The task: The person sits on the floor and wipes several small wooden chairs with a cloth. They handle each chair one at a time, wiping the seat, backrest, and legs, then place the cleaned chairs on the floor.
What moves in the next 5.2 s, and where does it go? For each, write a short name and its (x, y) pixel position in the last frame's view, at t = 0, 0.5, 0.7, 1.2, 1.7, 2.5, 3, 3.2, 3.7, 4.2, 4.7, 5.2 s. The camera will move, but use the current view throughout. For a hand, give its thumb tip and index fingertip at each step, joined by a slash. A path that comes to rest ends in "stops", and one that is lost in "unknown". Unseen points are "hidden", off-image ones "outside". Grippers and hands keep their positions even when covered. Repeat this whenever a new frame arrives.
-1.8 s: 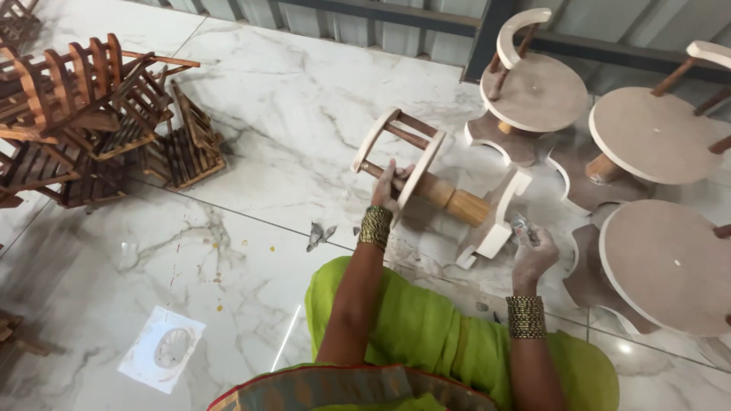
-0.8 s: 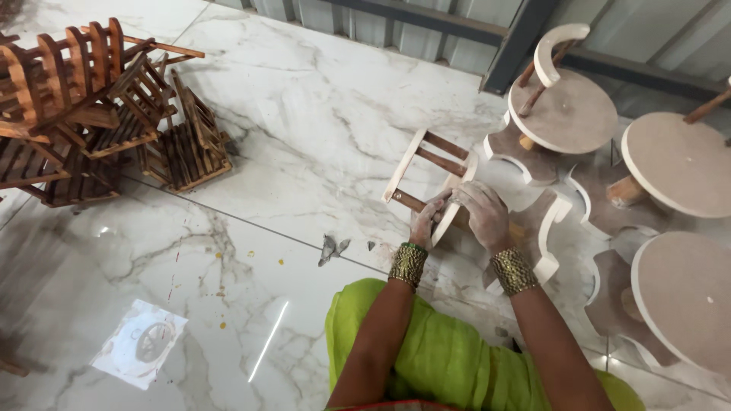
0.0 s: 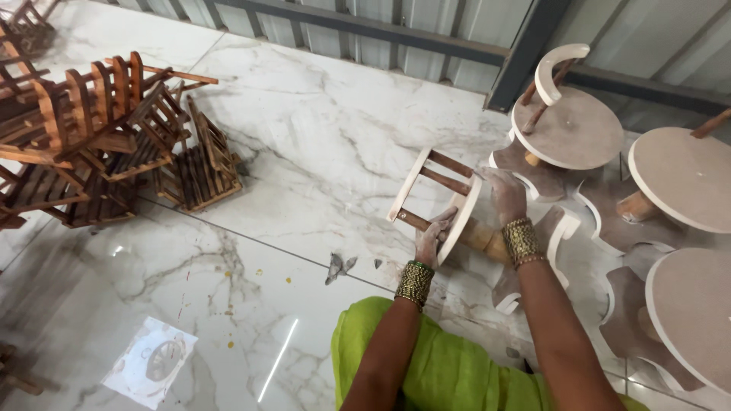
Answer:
small round-seat wooden chair: (466, 220) (468, 220) (471, 222) (471, 217) (481, 230) (480, 230) (478, 211) (472, 213) (469, 225) (463, 224) (459, 229) (494, 243)
small crumpled grey cloth: (484, 174) (483, 176) (483, 177) hidden hidden (551, 270) (507, 196) (489, 165) (402, 180) (473, 197) (545, 214) (618, 231)
left hand: (446, 220)/(457, 206) (446, 222)/(457, 208) (449, 218)/(459, 205) (450, 189)/(456, 181) (450, 211)/(459, 195) (451, 211)/(457, 192) (430, 193)/(430, 188) (422, 191)/(427, 193) (416, 195)/(426, 198) (402, 196)/(411, 187) (418, 207)/(413, 194) (459, 242)/(445, 229)
right hand: (488, 174)/(476, 161) (479, 227)/(463, 216) (489, 182)/(477, 167) (449, 285)/(435, 264) (583, 216)/(575, 212) (555, 269)/(544, 262) (477, 216)/(470, 202) (492, 160)/(483, 154) (401, 176)/(400, 166) (377, 210)/(376, 196) (449, 216)/(437, 209) (621, 229)/(615, 225)

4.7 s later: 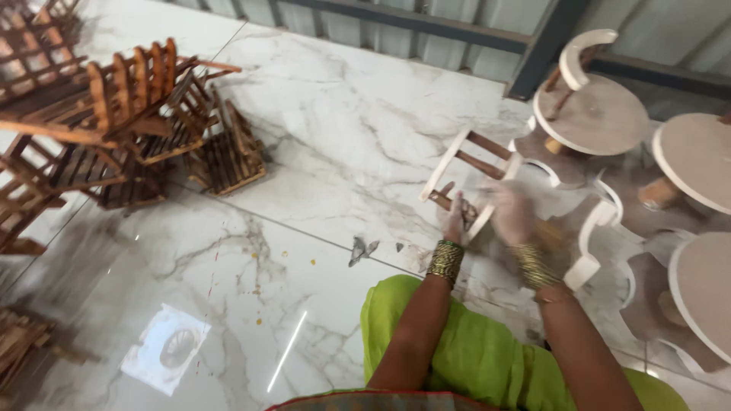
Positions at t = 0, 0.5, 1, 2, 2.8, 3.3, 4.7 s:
small round-seat wooden chair: (500, 203) (531, 219) (551, 203) (564, 225) (636, 248) (668, 264) (664, 244)
small crumpled grey cloth: (584, 189) (655, 206) (691, 212) (714, 279) outside outside outside
left hand: (461, 183)/(454, 172) (498, 218)/(482, 206) (518, 212)/(507, 199) (528, 166)/(501, 170) (685, 220)/(645, 203) (725, 252)/(685, 221) (710, 202)/(670, 181)
right hand: (493, 189)/(481, 183) (659, 205)/(652, 201) (703, 193)/(705, 186) (708, 262)/(709, 261) outside outside outside

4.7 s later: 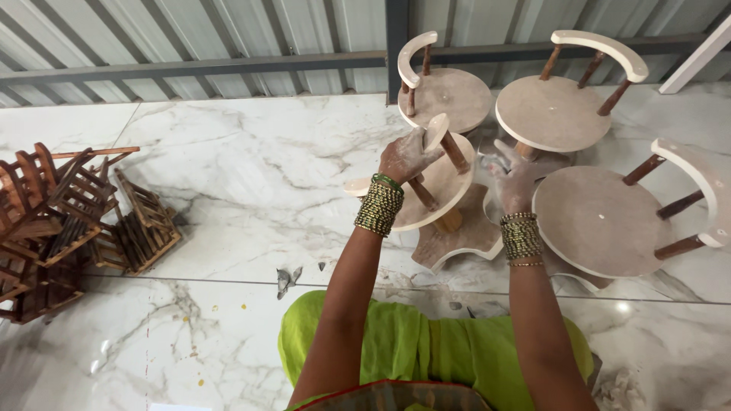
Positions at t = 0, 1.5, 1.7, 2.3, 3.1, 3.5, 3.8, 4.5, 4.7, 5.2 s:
small round-seat wooden chair: (434, 192) (428, 178) (422, 178) (404, 175) (390, 172) (391, 182) (388, 179) (408, 192) (416, 207) (391, 210)
small crumpled grey cloth: (498, 163) hidden hidden (421, 185) (415, 157) (434, 136) (443, 140) (463, 149) (481, 178) (454, 232)
left hand: (443, 152)/(424, 144) (434, 127)/(414, 117) (423, 133)/(407, 117) (395, 132)/(382, 120) (372, 135)/(356, 121) (373, 164)/(366, 133) (370, 139)/(356, 113) (392, 184)/(404, 148) (404, 195)/(438, 177) (334, 174)/(349, 152)
right hand: (490, 161)/(491, 145) (426, 213)/(421, 198) (445, 195)/(439, 180) (424, 187)/(420, 175) (416, 166)/(409, 155) (427, 129)/(424, 124) (421, 176)/(413, 161) (451, 141)/(446, 134) (463, 166)/(471, 160) (452, 226)/(453, 216)

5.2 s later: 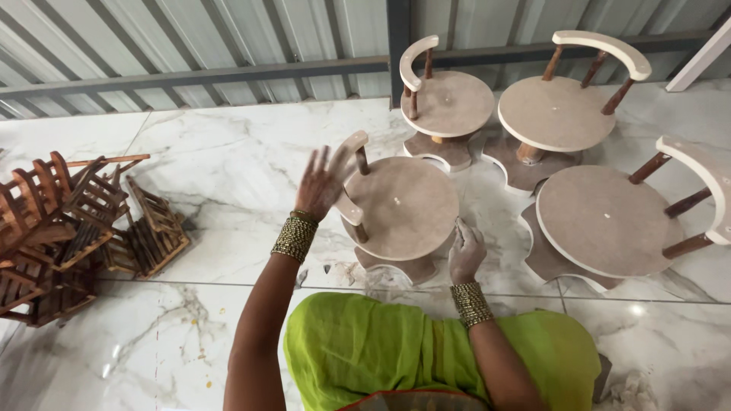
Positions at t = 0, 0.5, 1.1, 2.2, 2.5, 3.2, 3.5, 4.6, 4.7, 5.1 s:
small round-seat wooden chair: (397, 211) (394, 198) (384, 189) (396, 214) (415, 190) (402, 196) (403, 194) (395, 199) stops
small crumpled grey cloth: (460, 232) (462, 201) (368, 122) (509, 254) (536, 254) (491, 214) (458, 207) (483, 186) (484, 191) (448, 233)
left hand: (341, 177)/(356, 155) (343, 165)/(336, 149) (329, 140)/(331, 136) (430, 243)/(444, 216) (470, 197)/(457, 165) (389, 174)/(384, 159) (386, 160)/(385, 153) (383, 179)/(374, 168) stops
right hand: (458, 226)/(459, 217) (460, 195)/(461, 193) (366, 116)/(366, 108) (503, 243)/(508, 239) (532, 244)/(533, 236) (488, 210)/(487, 200) (468, 207)/(462, 198) (486, 194)/(475, 178) (487, 198)/(475, 184) (445, 236)/(438, 229)

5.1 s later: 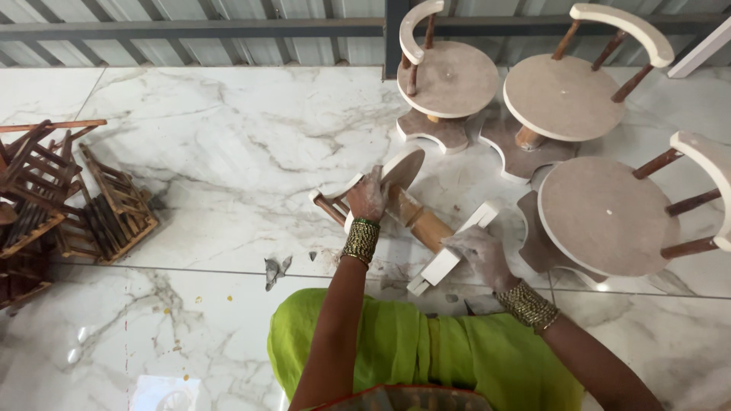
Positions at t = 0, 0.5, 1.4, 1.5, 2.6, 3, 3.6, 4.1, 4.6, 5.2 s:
small round-seat wooden chair: (400, 203) (401, 205) (391, 211) (389, 202) (376, 202) (376, 198) (373, 209) (372, 217) (373, 214) (379, 199)
small crumpled grey cloth: (459, 245) (461, 243) (488, 233) (484, 214) (439, 239) (439, 240) (440, 240) (440, 241) (444, 250) (437, 240)
left hand: (389, 179)/(379, 166) (391, 179)/(382, 165) (380, 191)/(366, 182) (375, 183)/(358, 170) (447, 230)/(438, 205) (454, 235)/(437, 203) (444, 246)/(432, 218) (432, 253)/(425, 235) (430, 251)/(427, 235) (429, 243)/(425, 225)
right hand: (456, 248)/(448, 240) (467, 250)/(454, 238) (468, 225)/(469, 208) (484, 198)/(477, 187) (447, 254)/(430, 244) (454, 215)/(441, 205) (434, 261)/(425, 249) (444, 240)/(434, 237) (445, 257)/(435, 247) (446, 252)/(428, 239)

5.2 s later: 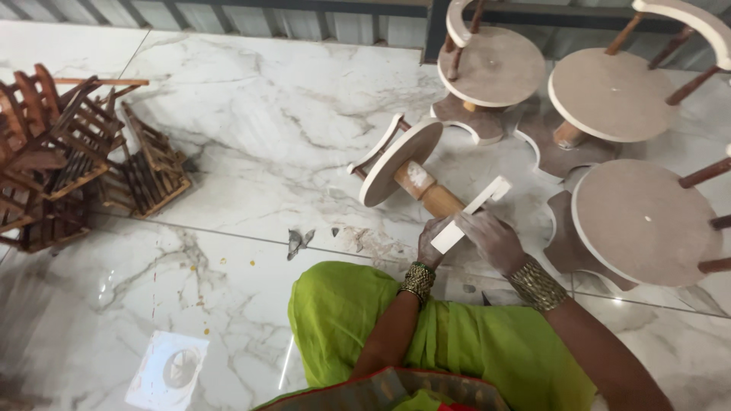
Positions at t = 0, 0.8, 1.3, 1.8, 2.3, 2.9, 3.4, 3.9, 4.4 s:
small crumpled grey cloth: (467, 220) (459, 234) (453, 242) (457, 241) (454, 238) (486, 206) (512, 180) (452, 235) (453, 254)
left hand: (458, 224)/(457, 206) (452, 220)/(452, 200) (461, 262)/(455, 214) (450, 252)/(454, 213) (448, 251)/(453, 212) (446, 249)/(452, 210) (447, 249)/(453, 209) (445, 253)/(450, 212) (452, 248)/(453, 212)
right hand: (475, 234)/(459, 219) (484, 255)/(473, 239) (456, 258)/(445, 240) (459, 247)/(450, 232) (456, 241)/(446, 229) (515, 187)/(508, 170) (504, 176)/(502, 163) (451, 240)/(443, 232) (458, 262)/(447, 248)

